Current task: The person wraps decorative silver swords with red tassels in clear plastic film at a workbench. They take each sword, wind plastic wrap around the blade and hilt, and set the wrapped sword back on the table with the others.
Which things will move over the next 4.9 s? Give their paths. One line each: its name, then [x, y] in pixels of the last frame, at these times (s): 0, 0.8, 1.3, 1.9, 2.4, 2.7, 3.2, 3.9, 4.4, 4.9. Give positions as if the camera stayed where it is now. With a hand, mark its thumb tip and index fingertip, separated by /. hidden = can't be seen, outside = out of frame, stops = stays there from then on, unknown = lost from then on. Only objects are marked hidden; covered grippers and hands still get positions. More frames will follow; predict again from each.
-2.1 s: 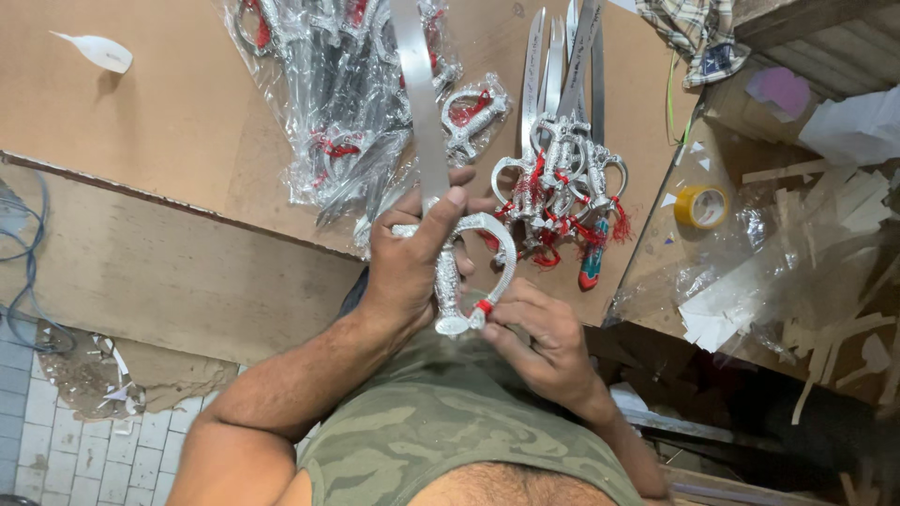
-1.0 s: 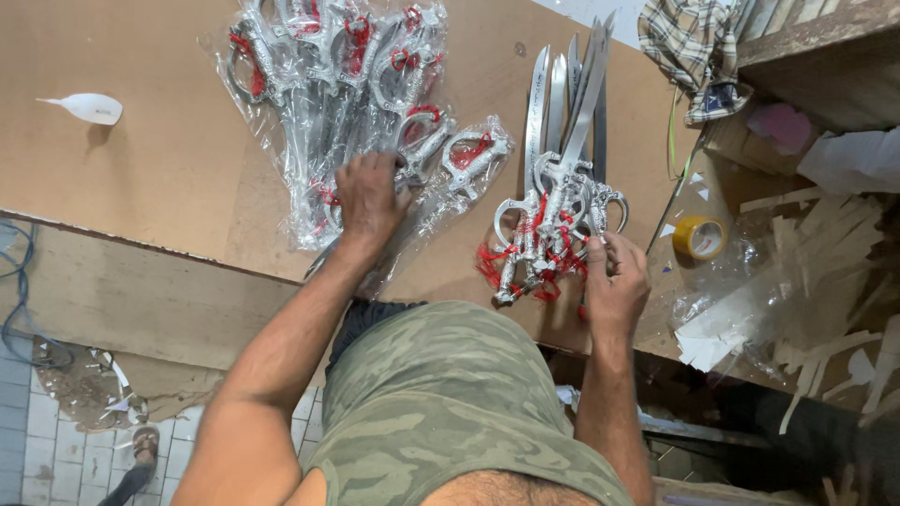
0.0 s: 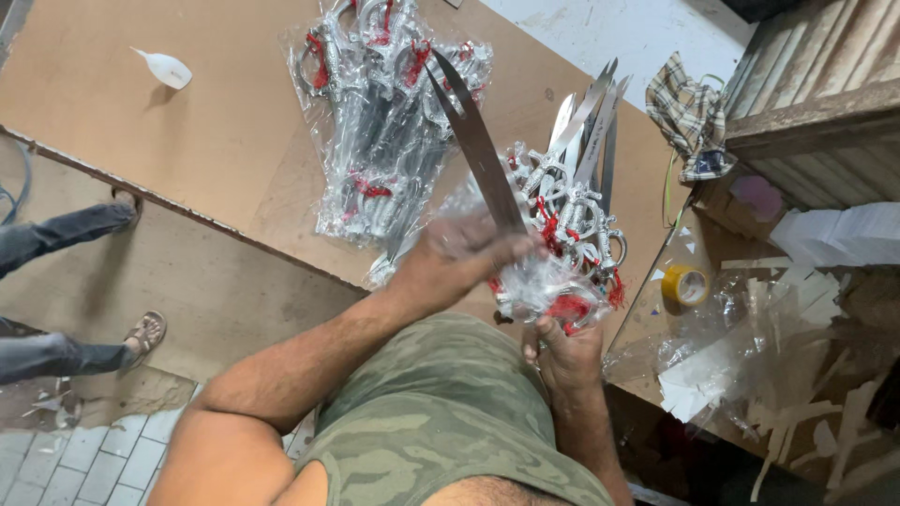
silver sword with red tassel: [499, 200] [497, 231] [332, 167] [621, 309] [675, 346] [630, 352] [551, 276] [563, 193] [563, 193] hidden
silver sword with red tassel: hidden hidden hidden hidden hidden hidden hidden hidden [381, 200] [435, 209]
clear plastic sleeve: [523, 267] [543, 292] [685, 365] [821, 387] [824, 389] [824, 389] hidden hidden hidden hidden
clear plastic sleeve: hidden hidden hidden hidden hidden hidden hidden hidden [368, 203] [423, 217]
left hand: [523, 257]/[534, 241] [513, 240]/[518, 228] [271, 125]/[302, 123] [587, 263]/[593, 265] [611, 280]/[618, 281] [596, 300]/[612, 302] [546, 238]/[565, 238] [418, 184]/[403, 162] [417, 193]/[405, 178] [309, 172]/[207, 112]
right hand: [543, 317]/[546, 276] [551, 311]/[557, 285] [723, 379]/[721, 389] [827, 386]/[844, 386] [696, 454]/[686, 433] [651, 422]/[640, 425] [612, 350]/[596, 329] [580, 253]/[597, 236] [545, 264]/[580, 227] [493, 269]/[490, 259]

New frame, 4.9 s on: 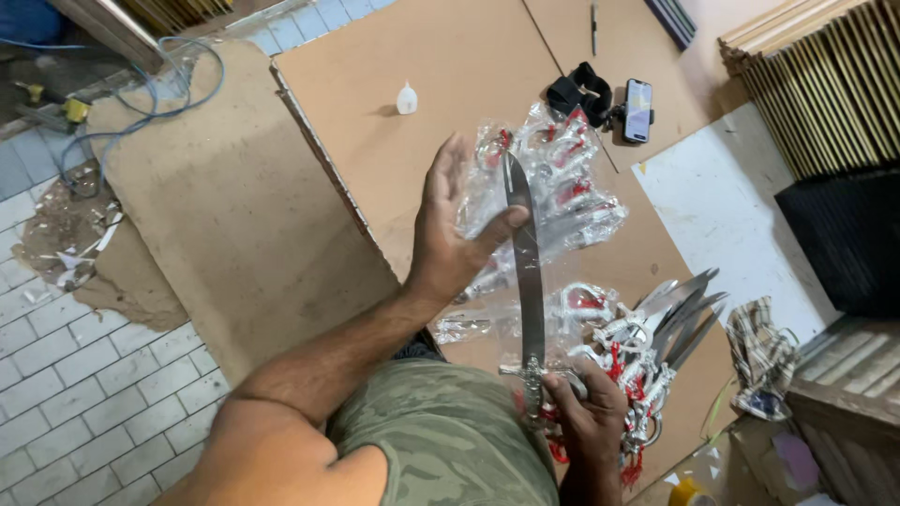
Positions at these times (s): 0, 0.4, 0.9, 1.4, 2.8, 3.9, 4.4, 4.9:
silver sword with red tassel: [532, 302] [594, 306] [568, 321] [559, 303] [556, 401] [527, 380] [549, 351] [584, 323]
clear plastic sleeve: [532, 302] [577, 352] [560, 386] [576, 389] outside outside hidden hidden
left hand: [520, 223]/[473, 149] [581, 350]/[592, 338] [572, 235]/[564, 179] [580, 331]/[595, 332] [559, 368]/[579, 355] [527, 325]/[554, 324] [573, 303]/[595, 317] [587, 339]/[600, 329]
right hand: [554, 379]/[554, 369] [576, 380]/[600, 362] [562, 401]/[573, 383] [561, 425]/[591, 391] outside outside outside/[570, 492] [573, 454]/[567, 440]

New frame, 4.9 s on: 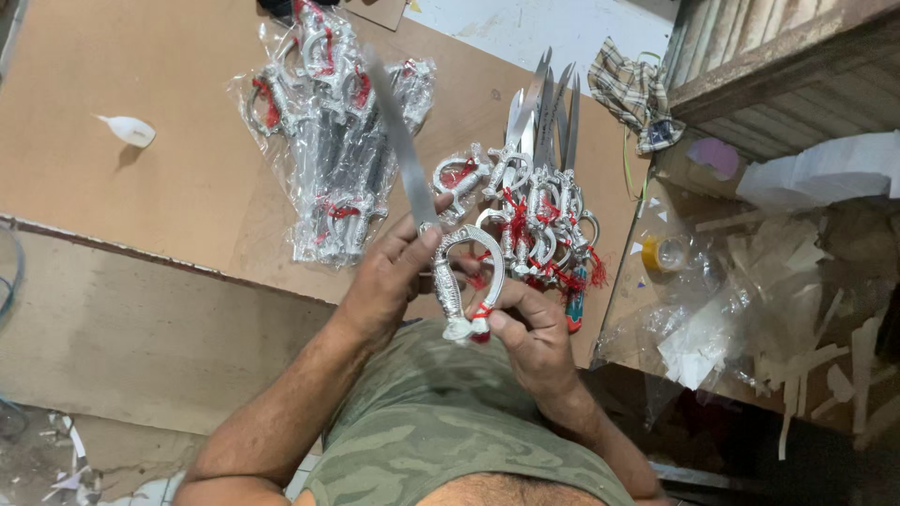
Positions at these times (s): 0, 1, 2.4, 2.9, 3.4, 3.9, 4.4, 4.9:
silver sword with red tassel: [423, 211] [384, 189] hidden hidden hidden hidden hidden hidden
fork-tipped silver sword with red tassel: [425, 219] [425, 219] [458, 190] [439, 205] [425, 209] [421, 211] [331, 246] [515, 278]
clear plastic sleeve: [425, 219] [425, 219] [455, 192] [467, 280] [454, 282] [497, 265] [731, 291] [816, 313]
left hand: [426, 228]/[446, 202] [407, 206]/[405, 187] [294, 180]/[195, 109] [454, 275]/[444, 246] [411, 225]/[423, 209] [445, 234]/[460, 214] [348, 246]/[352, 215] [544, 262]/[548, 241]
right hand: [495, 319]/[485, 312] [458, 332]/[453, 326] [475, 278]/[482, 265] [461, 287]/[463, 245] [458, 295]/[458, 278] [538, 291]/[520, 282] [818, 347]/[811, 334] [843, 351]/outside

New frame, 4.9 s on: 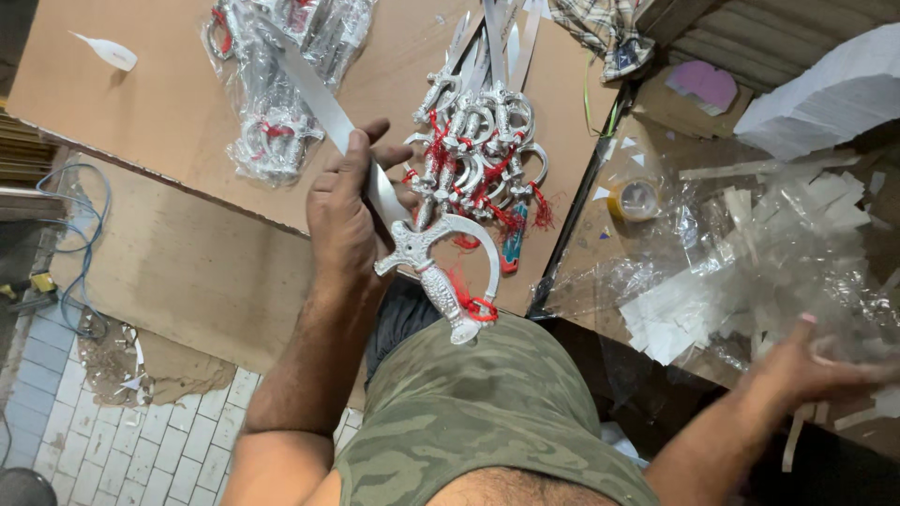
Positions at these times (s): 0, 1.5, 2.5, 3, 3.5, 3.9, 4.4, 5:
fork-tipped silver sword with red tassel: [368, 176] [308, 158] [345, 128] [440, 58] [440, 58] [440, 58] [440, 58] hidden
engraved silver sword with red tassel: hidden hidden hidden [293, 76] [293, 76] [259, 62] [274, 63] [345, 99]
clear plastic sleeve: [802, 274] [682, 257] hidden hidden hidden hidden hidden hidden
clear plastic sleeve: hidden hidden hidden [293, 76] [293, 76] [259, 62] [281, 76] [373, 137]
left hand: [351, 138]/[381, 126] [282, 146]/[313, 120] [176, 31]/outside [287, 56]/[261, 35] [272, 53]/[251, 39] [247, 48]/[235, 58] [208, 50]/[209, 33] [321, 143]/[346, 106]
right hand: [821, 318]/outside [479, 265]/[471, 255] [425, 185]/[418, 186] [475, 163]/[497, 159] [234, 280]/[225, 269] [133, 248]/[138, 204] [327, 177]/[340, 149] [382, 180]/[401, 154]

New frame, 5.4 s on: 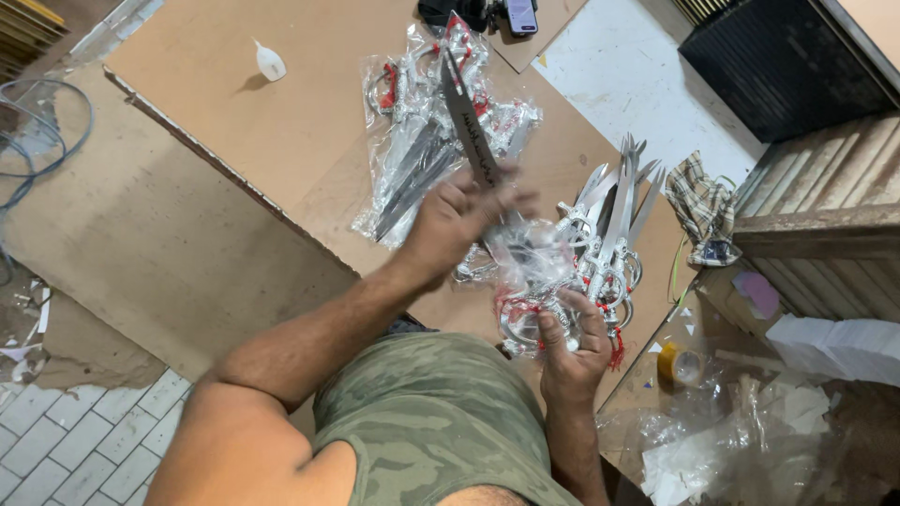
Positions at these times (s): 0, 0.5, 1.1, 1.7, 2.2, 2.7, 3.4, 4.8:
engraved silver sword with red tassel: [499, 200] [446, 197] [460, 278] [538, 340] [489, 303] [485, 252] [488, 199] hidden
silver sword with red tassel: hidden hidden [510, 202] [510, 202] [510, 202] hidden hidden [552, 237]
clear plastic sleeve: [532, 274] [544, 292] hidden hidden hidden hidden hidden hidden
clear plastic sleeve: hidden hidden [510, 202] [510, 202] [510, 202] hidden hidden [554, 278]
left hand: [506, 199]/[518, 175] [456, 190]/[481, 195] [447, 263]/[475, 252] [520, 313]/[541, 306] [469, 279]/[491, 271] [466, 224]/[490, 226] [494, 164]/[511, 174] [565, 265]/[569, 258]
right hand: [542, 315]/[558, 297] [626, 359]/[615, 363] outside [617, 485]/[656, 427] [559, 432]/[577, 393] [530, 352]/[537, 337] [544, 303]/[539, 281] [542, 338]/[561, 313]

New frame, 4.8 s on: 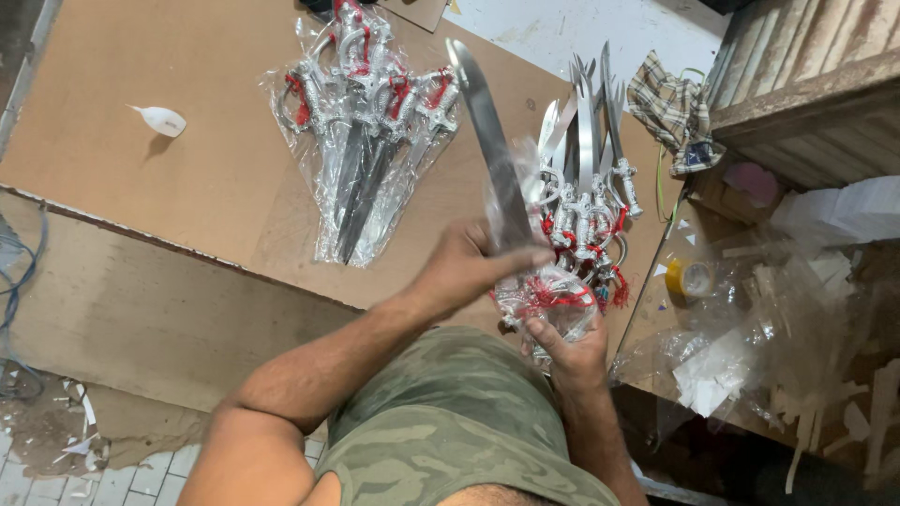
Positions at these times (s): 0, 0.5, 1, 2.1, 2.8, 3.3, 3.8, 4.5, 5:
silver sword with red tassel: [513, 218] [506, 245] [471, 220] [609, 307] [559, 336] [498, 284] [579, 192] [594, 183] [594, 183]
plastic-wrapped silver sword with red tassel: [377, 166] [377, 166] [377, 166] [377, 166] [377, 166] [377, 166] [377, 166] [432, 246] [459, 221]
clear plastic sleeve: [527, 260] [527, 288] [542, 280] hidden hidden hidden hidden hidden hidden
left hand: [532, 249]/[536, 236] [457, 165]/[442, 127] [491, 222]/[504, 220] [624, 290]/[635, 277] [540, 303]/[557, 278] [493, 259]/[509, 243] [437, 162]/[411, 139] [421, 255]/[418, 242] [445, 225]/[415, 194]
right hand: [533, 322]/[547, 288] [546, 324]/[549, 302] [590, 328]/[573, 331] [733, 414]/[708, 360] [651, 431]/[626, 422] [618, 403]/[615, 415] [599, 248]/[581, 245] [531, 306]/[600, 241] [528, 292]/[520, 265]

